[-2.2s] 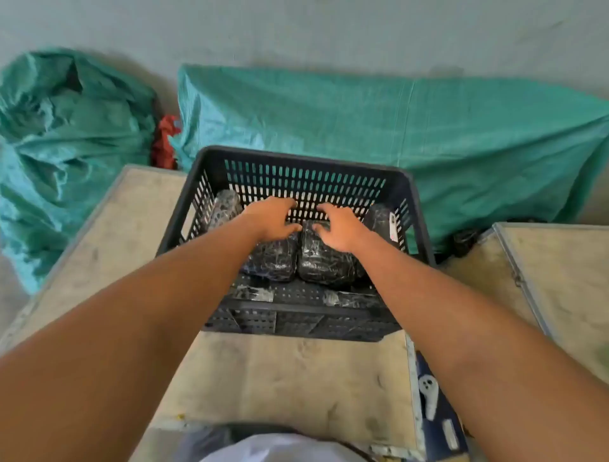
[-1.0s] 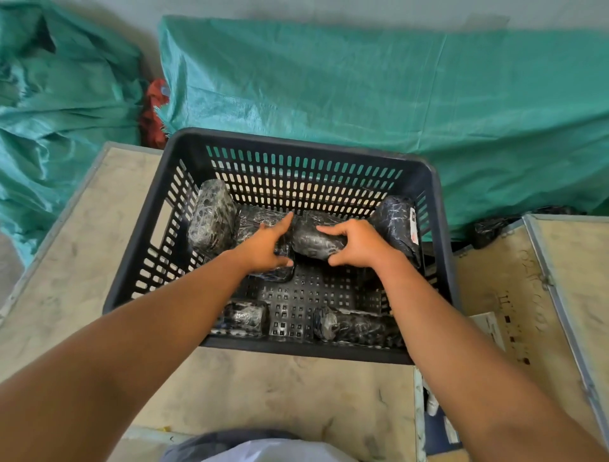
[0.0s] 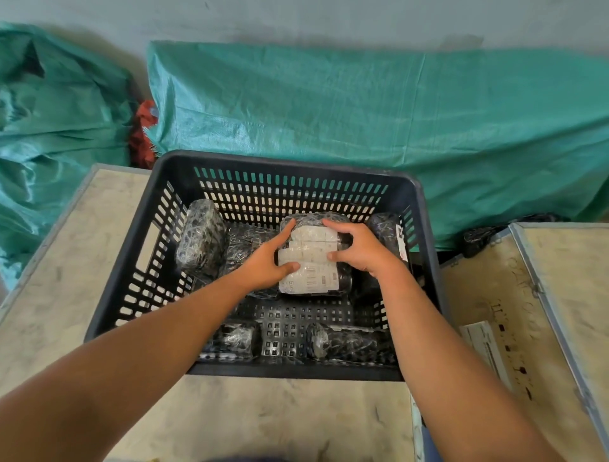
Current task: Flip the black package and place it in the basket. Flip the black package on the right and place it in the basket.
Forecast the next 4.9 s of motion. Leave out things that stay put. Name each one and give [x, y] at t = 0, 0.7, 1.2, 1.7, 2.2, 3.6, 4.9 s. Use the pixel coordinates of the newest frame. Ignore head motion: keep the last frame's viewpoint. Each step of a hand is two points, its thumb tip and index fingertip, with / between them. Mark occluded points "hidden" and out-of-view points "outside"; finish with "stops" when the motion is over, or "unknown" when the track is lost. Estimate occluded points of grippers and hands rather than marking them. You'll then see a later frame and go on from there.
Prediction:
black wrapped package with white label: [314, 255] [317, 268] [318, 300] stops
black package with red-printed label: [387, 242] [387, 242] [370, 268] [355, 256] [368, 261] [324, 249] [322, 256]
left hand: [300, 266]/[295, 218] [293, 294]/[297, 251] [294, 290]/[301, 251] [295, 290]/[302, 252] [339, 302]/[345, 242] [312, 246]/[312, 206] [323, 282]/[320, 244]
right hand: [328, 260]/[323, 220] [340, 280]/[325, 236] [346, 233]/[354, 210] [331, 268]/[348, 225] [372, 252]/[387, 218] [328, 276]/[347, 215] [357, 289]/[356, 252]

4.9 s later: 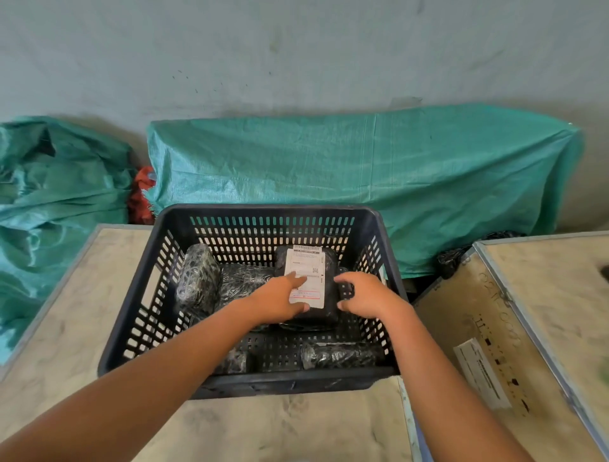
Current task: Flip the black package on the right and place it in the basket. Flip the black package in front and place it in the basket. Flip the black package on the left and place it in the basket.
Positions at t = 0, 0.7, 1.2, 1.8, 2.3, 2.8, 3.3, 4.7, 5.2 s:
black package with red-printed label: [305, 283] [302, 315] stops
plastic-wrapped black package with barcode label: [341, 355] [338, 339] [310, 321] [323, 258] [313, 261] [309, 270] [305, 270] [312, 271] [312, 271]
black wrapped package with white label: [245, 291] [245, 291] [245, 291] [245, 291] [245, 291] [245, 291] [245, 291] [243, 291] [236, 269]
left hand: [307, 305]/[303, 273] [315, 356]/[322, 321] [292, 309]/[301, 279] [297, 262]/[272, 194] [308, 285]/[298, 239] [302, 288]/[290, 252] [289, 283]/[274, 250] [140, 311]/[150, 268] [139, 311]/[149, 268]
right hand: [338, 308]/[334, 276] [350, 327]/[339, 315] [338, 306]/[332, 295] [338, 282]/[339, 254] [328, 270]/[333, 235] [315, 294]/[331, 254] [315, 297]/[326, 263] [247, 328]/[225, 289] [246, 290]/[220, 275]

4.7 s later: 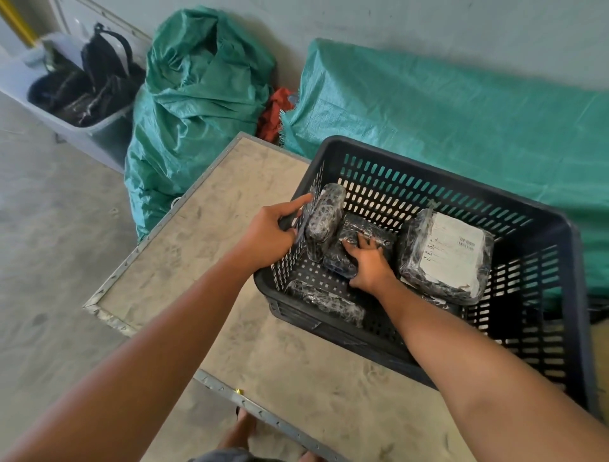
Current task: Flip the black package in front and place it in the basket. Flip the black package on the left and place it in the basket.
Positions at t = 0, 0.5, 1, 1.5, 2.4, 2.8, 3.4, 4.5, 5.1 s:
black wrapped package with white label: [360, 247] [368, 224] [390, 227] [447, 235] [376, 225] [369, 240] [364, 246] [362, 263] [362, 263]
left hand: [287, 230]/[309, 193] [287, 229]/[310, 193] [300, 224]/[311, 196] [390, 235]/[407, 191] [357, 229]/[365, 193] [354, 259]/[351, 213] [347, 242]/[340, 230] [301, 225]/[305, 176] [299, 224]/[304, 177]
right hand: [354, 283]/[345, 237] [372, 248]/[353, 223] [395, 220]/[388, 189] [467, 210]/[465, 171] [383, 240]/[398, 200] [374, 257]/[384, 210] [384, 266]/[385, 240] [312, 220]/[322, 201] [339, 228]/[345, 204]

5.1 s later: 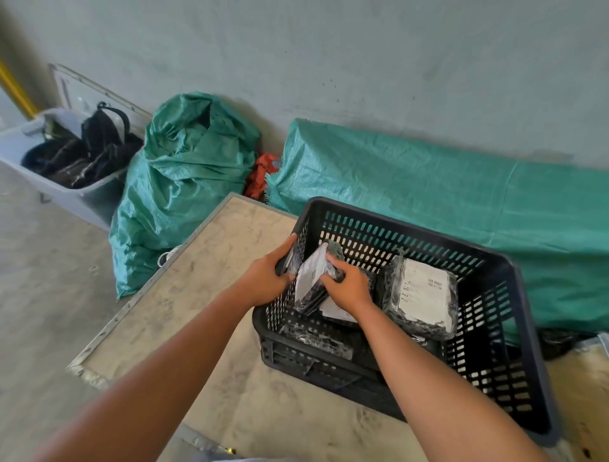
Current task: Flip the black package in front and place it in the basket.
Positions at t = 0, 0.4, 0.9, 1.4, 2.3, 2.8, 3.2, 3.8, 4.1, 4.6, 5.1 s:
bubble-wrapped black package with white label: [317, 276] [372, 278] [419, 263] [382, 255] [366, 272] [365, 272] [376, 290] stops
plastic-wrapped black package with barcode label: [317, 341] [317, 341] [317, 341] [317, 341] [317, 341] [317, 341] [317, 341] [325, 341] [328, 338] [366, 302] [374, 259]
left hand: [291, 273]/[294, 232] [302, 266]/[297, 232] [360, 257]/[372, 227] [343, 264]/[353, 232] [335, 302]/[341, 263] [338, 298]/[344, 262] [337, 301]/[347, 274] [300, 345]/[323, 329] [301, 340]/[326, 317] [340, 290]/[350, 246] [349, 262]/[361, 218]
right hand: [325, 275]/[329, 254] [381, 267]/[376, 239] [438, 242]/[422, 215] [378, 272]/[400, 235] [358, 300]/[376, 271] [362, 299]/[375, 271] [365, 296]/[369, 278] [344, 360]/[331, 345] [339, 359]/[327, 342] [399, 289]/[393, 273] [414, 255]/[420, 227]

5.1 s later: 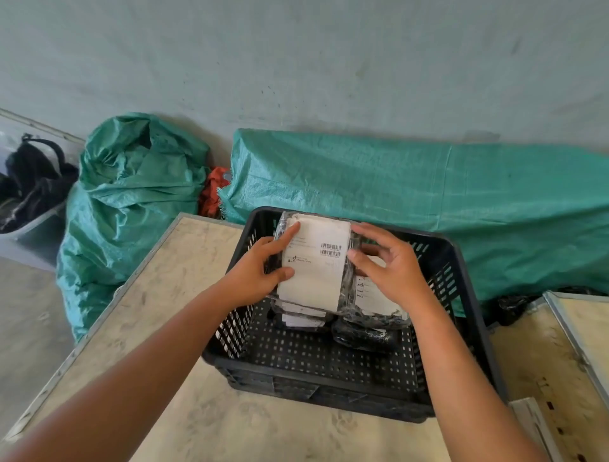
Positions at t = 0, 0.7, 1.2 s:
left hand: [291, 269]/[296, 225] [297, 281]/[297, 254] [305, 290]/[299, 255]
right hand: [349, 253]/[351, 225] [311, 295]/[330, 251] [314, 294]/[331, 260]

